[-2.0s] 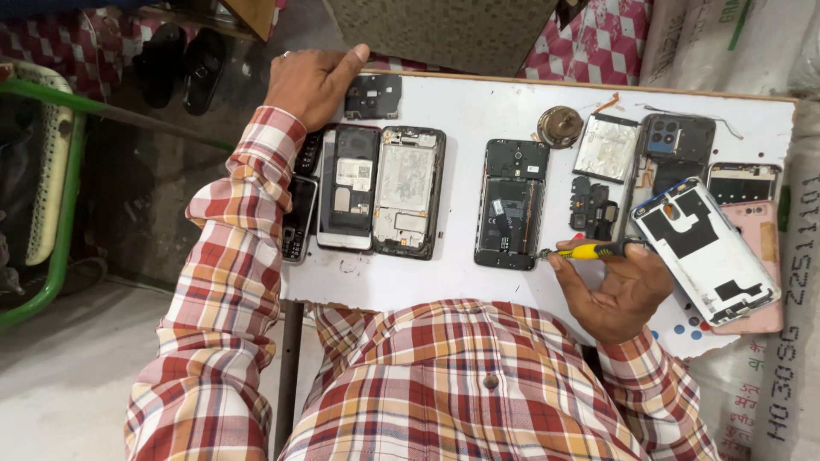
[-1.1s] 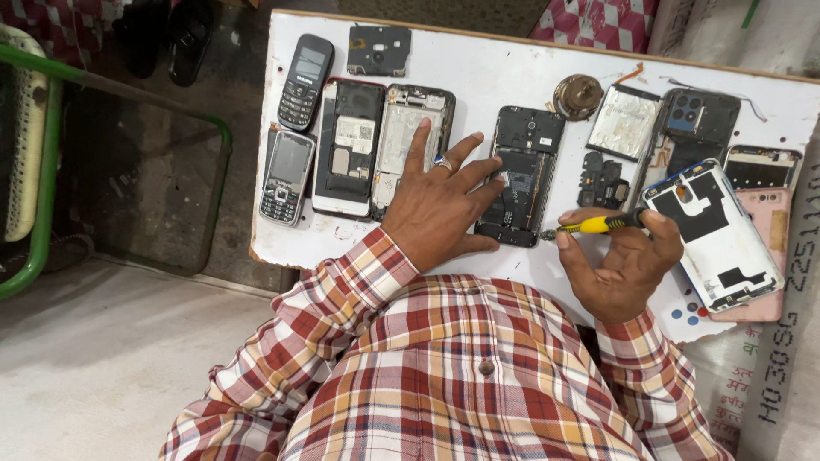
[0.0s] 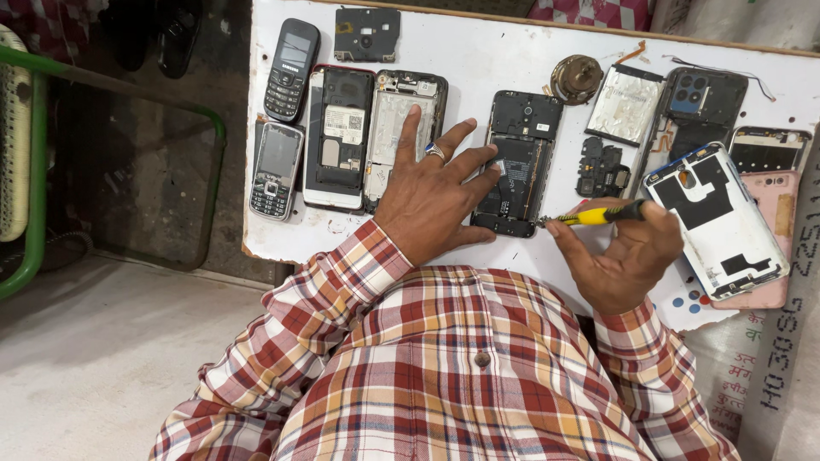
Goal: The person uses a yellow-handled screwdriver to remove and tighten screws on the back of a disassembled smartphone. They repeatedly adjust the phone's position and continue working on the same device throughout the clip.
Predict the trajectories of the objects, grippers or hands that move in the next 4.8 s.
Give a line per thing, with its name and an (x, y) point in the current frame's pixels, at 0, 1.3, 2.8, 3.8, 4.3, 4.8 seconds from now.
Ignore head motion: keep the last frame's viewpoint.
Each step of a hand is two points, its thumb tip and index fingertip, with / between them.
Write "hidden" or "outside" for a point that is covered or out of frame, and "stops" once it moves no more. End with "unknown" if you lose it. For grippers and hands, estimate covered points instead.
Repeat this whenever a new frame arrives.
yellow-handled screwdriver: (594, 216) (595, 212) (596, 205) (627, 219) (610, 217) (606, 218)
left hand: (487, 243)/(492, 177) (505, 244)/(496, 173) stops
right hand: (555, 228)/(643, 204) (556, 221)/(642, 195) (566, 219)/(649, 184) (594, 222)/(702, 211) (582, 222)/(675, 208) (579, 222)/(664, 209)

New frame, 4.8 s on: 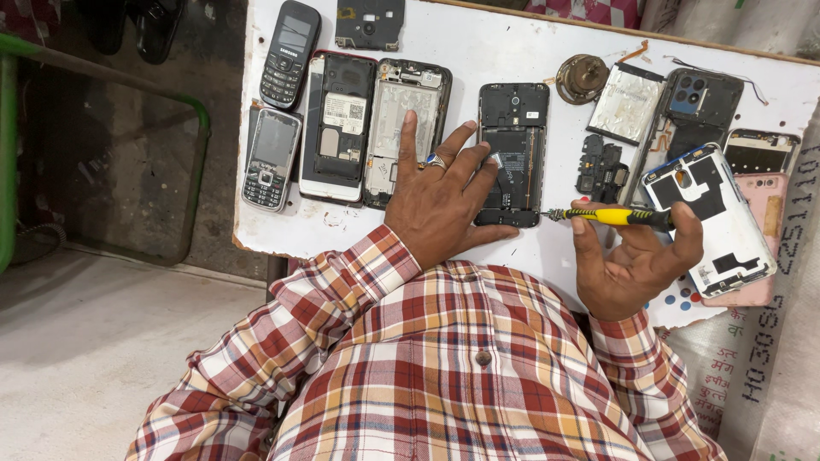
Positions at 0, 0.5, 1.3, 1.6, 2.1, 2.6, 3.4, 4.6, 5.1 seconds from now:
yellow-handled screwdriver: (611, 216) (601, 215) (600, 215) (589, 219) (601, 197) (602, 203) (593, 212) (596, 212) (581, 222)
right hand: (583, 219)/(672, 209) (560, 216)/(659, 208) (562, 211)/(652, 193) (557, 219)/(631, 200) (587, 200)/(664, 177) (563, 208)/(661, 188) (558, 218)/(637, 199) (560, 222)/(643, 198) (554, 226)/(619, 207)

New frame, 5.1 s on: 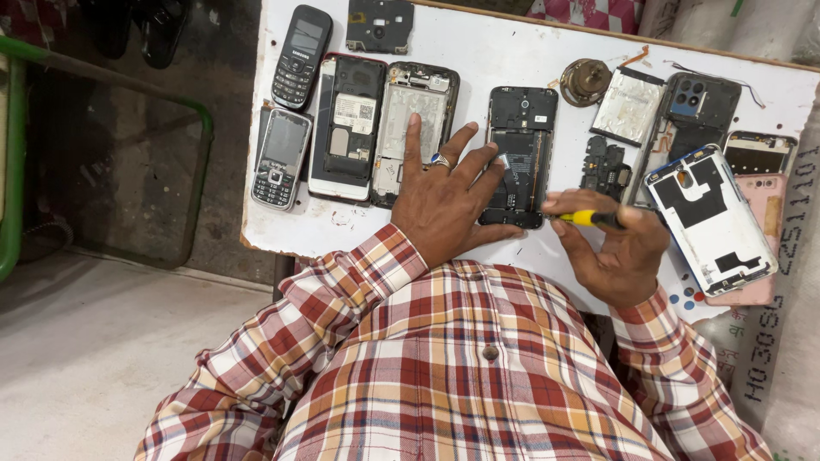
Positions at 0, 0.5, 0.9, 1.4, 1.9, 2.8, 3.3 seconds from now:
yellow-handled screwdriver: (584, 218) (605, 208) (607, 205) (603, 205) (596, 212) (587, 210) (603, 212)
right hand: (557, 223)/(622, 200) (572, 215)/(656, 186) (570, 211)/(659, 192) (566, 212)/(651, 188) (570, 223)/(638, 194) (557, 223)/(626, 193) (571, 222)/(651, 192)

